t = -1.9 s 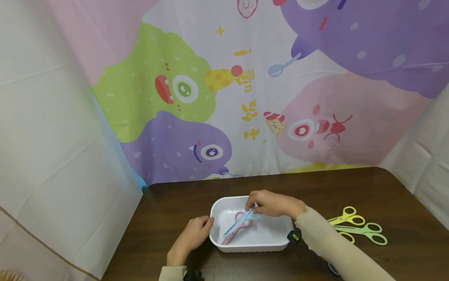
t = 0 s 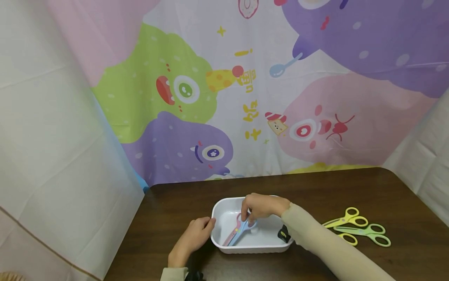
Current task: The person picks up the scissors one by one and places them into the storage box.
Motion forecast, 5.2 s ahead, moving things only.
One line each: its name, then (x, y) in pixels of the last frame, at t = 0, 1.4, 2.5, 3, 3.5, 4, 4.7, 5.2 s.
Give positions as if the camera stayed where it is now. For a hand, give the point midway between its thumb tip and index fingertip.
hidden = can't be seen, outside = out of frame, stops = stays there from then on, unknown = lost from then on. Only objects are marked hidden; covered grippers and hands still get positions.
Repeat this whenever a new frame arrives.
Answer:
right hand: (243, 219) (242, 219) (240, 217) (241, 213) (243, 206) (248, 201) (257, 199) (267, 197)

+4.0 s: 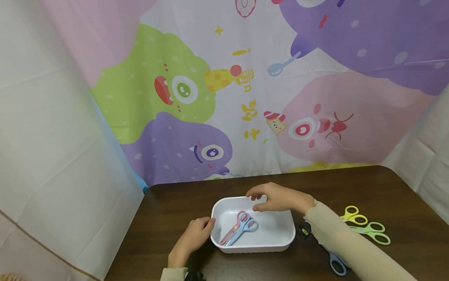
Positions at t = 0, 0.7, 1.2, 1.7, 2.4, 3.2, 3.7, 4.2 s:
right hand: (247, 200) (257, 198) (266, 196) (278, 192) (292, 184) (305, 183) (310, 184) (315, 184)

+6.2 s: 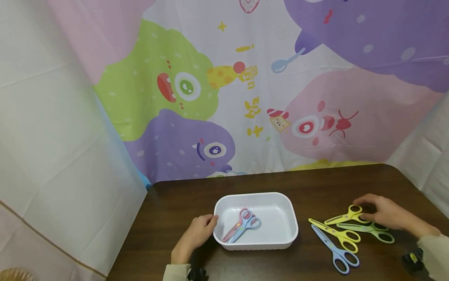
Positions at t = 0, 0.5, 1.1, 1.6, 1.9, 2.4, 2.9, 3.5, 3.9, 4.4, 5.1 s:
yellow scissors: (349, 215) (349, 215) (348, 215) (347, 213) (347, 212) (346, 211) (345, 207) (343, 204) (340, 200) (336, 196) (326, 189)
right hand: (347, 207) (346, 210) (346, 211) (346, 209) (345, 208) (344, 207) (343, 203) (340, 200) (339, 196) (334, 192) (325, 185)

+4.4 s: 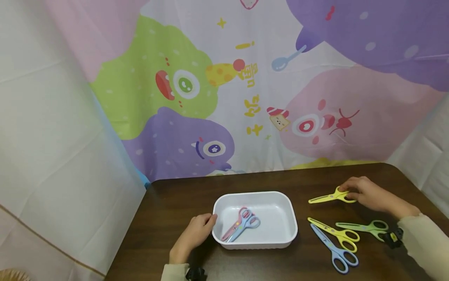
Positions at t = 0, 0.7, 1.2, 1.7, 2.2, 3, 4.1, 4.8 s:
yellow scissors: (335, 196) (325, 189) (318, 183) (309, 178) (299, 176) (277, 180) (258, 191) (250, 199)
right hand: (334, 192) (325, 185) (318, 180) (308, 175) (299, 172) (278, 174) (261, 185) (253, 191)

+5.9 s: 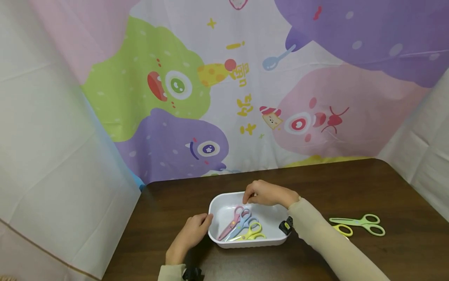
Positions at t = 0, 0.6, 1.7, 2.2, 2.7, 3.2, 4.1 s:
right hand: (243, 199) (242, 198) (250, 193) (255, 194) (269, 193) (290, 189) (335, 193)

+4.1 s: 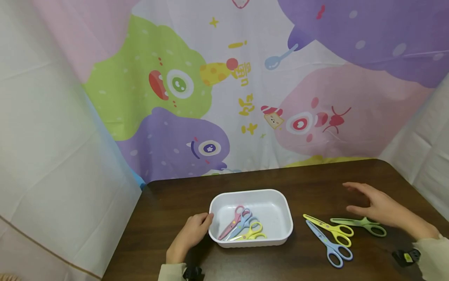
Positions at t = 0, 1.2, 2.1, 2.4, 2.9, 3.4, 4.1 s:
right hand: (337, 193) (358, 212) (362, 220) stops

